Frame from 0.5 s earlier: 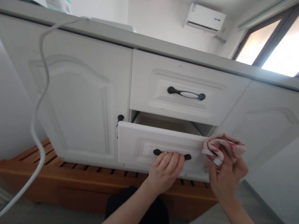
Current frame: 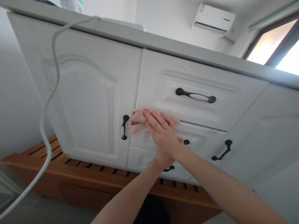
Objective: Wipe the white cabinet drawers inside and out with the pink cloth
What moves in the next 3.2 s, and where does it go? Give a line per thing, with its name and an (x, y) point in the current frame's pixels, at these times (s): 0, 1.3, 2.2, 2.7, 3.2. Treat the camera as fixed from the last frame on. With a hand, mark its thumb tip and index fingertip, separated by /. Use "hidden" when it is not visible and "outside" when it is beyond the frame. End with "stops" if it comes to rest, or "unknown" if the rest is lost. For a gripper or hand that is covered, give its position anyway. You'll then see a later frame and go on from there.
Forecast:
pink cloth with red pattern: (145, 121) (166, 125) (173, 154) (187, 142) (166, 138)
white drawer with black handle: (180, 138) (172, 139) stops
left hand: (176, 148)/(175, 138) outside outside outside outside
right hand: (152, 129)/(141, 121) (163, 137)/(164, 124) (178, 158)/(170, 154) (190, 149)/(185, 143) (170, 146)/(165, 137)

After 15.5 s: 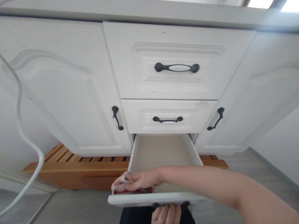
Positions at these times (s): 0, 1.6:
white drawer with black handle: (164, 196) (165, 149)
left hand: (174, 206)/(178, 207) (167, 159)/(170, 153)

